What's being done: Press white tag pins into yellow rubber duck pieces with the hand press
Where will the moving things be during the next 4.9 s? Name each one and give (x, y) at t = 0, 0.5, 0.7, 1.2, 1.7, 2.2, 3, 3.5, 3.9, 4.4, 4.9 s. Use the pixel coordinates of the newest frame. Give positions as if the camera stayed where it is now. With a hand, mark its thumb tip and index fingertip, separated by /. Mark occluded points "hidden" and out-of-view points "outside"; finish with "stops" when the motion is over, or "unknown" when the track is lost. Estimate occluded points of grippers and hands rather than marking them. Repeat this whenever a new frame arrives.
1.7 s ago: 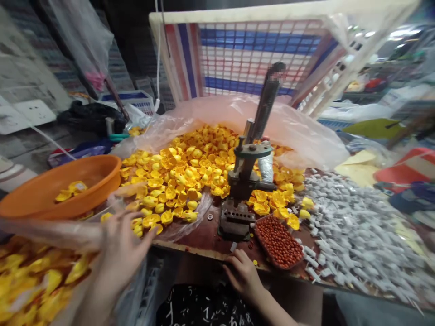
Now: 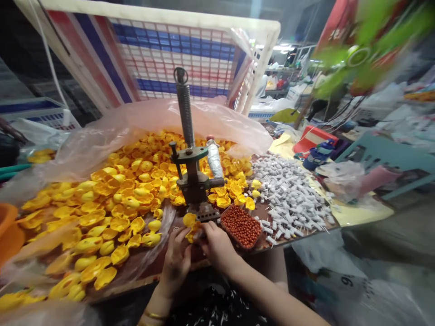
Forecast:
yellow duck piece: (191, 226) (197, 226) (182, 225) (192, 225) (191, 224) (193, 212) (173, 212) hidden hidden hidden hidden
yellow duck piece: hidden hidden hidden hidden hidden hidden hidden hidden hidden (158, 226) (190, 230)
white tag pin: (222, 223) (196, 237) (181, 234) (187, 232) (187, 230) hidden hidden hidden hidden hidden hidden
white tag pin: hidden hidden hidden hidden hidden hidden hidden hidden (259, 187) (221, 222) (198, 228)
left hand: (186, 243)/(189, 229) (195, 237)/(196, 229) (187, 234)/(180, 231) (191, 227)/(192, 224) (190, 231)/(191, 225) (196, 217)/(197, 211) (182, 214)/(180, 212) unknown
right hand: (200, 239)/(196, 235) (218, 231)/(209, 227) (239, 221)/(235, 223) (200, 234)/(201, 231) (197, 230)/(196, 229) (219, 168)/(213, 173) (218, 148)/(216, 153) (269, 183)/(271, 184) (262, 187)/(260, 182) (217, 223)/(221, 224) (196, 245)/(192, 246)

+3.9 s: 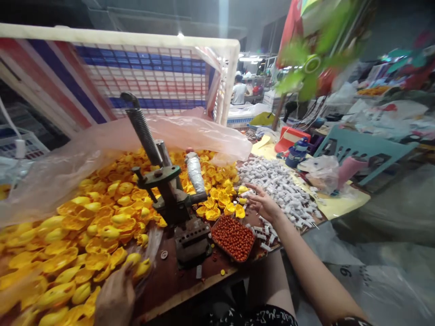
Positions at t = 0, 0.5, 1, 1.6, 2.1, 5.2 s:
yellow duck piece: hidden (141, 256) (177, 256) (154, 258) (177, 248) hidden
white tag pin: (245, 195) (210, 241) (185, 252) (154, 265) (172, 255) hidden
left hand: (130, 273)/(136, 260) (145, 266)/(151, 243) (170, 282)/(176, 263) (160, 266)/(152, 262) (173, 256)/(174, 248) unknown
right hand: (248, 195)/(246, 190) (204, 243)/(210, 242) (184, 273)/(181, 274) (230, 229)/(228, 231) (193, 253)/(187, 254) (242, 203)/(244, 203)

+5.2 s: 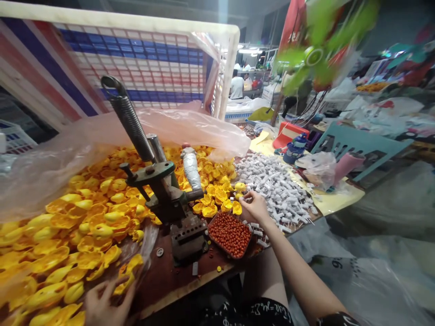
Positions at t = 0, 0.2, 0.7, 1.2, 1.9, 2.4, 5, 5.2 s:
yellow duck piece: hidden (157, 263) (171, 255) (170, 256) (164, 246) (172, 246) hidden hidden
yellow duck piece: hidden hidden hidden hidden hidden hidden (143, 242) (151, 246)
white tag pin: (240, 197) (205, 221) hidden hidden (163, 255) (168, 253) hidden hidden
right hand: (239, 200)/(241, 200) (208, 222)/(209, 219) (183, 268)/(177, 268) (175, 277)/(171, 277) (219, 227)/(217, 230) (178, 255)/(178, 253) (245, 200)/(244, 199) (237, 198)/(235, 194)

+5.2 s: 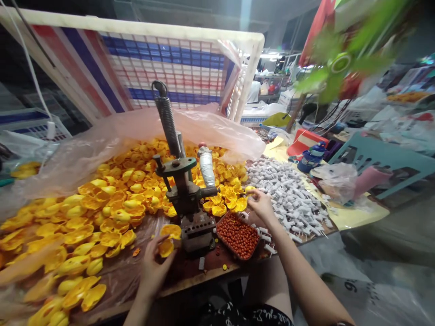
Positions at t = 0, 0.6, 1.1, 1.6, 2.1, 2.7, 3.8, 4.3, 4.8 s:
yellow duck piece: (164, 233) (192, 251) (191, 260) (201, 238) (179, 239) (186, 237) (187, 222) (182, 224) hidden
white tag pin: (249, 195) (204, 237) hidden hidden hidden hidden hidden hidden hidden
right hand: (248, 199)/(246, 195) (207, 243)/(204, 241) (201, 259)/(195, 236) (193, 253)/(200, 253) (244, 232)/(239, 234) (196, 244)/(195, 242) (203, 137)/(202, 148) (203, 143)/(203, 150) (244, 211)/(249, 213)

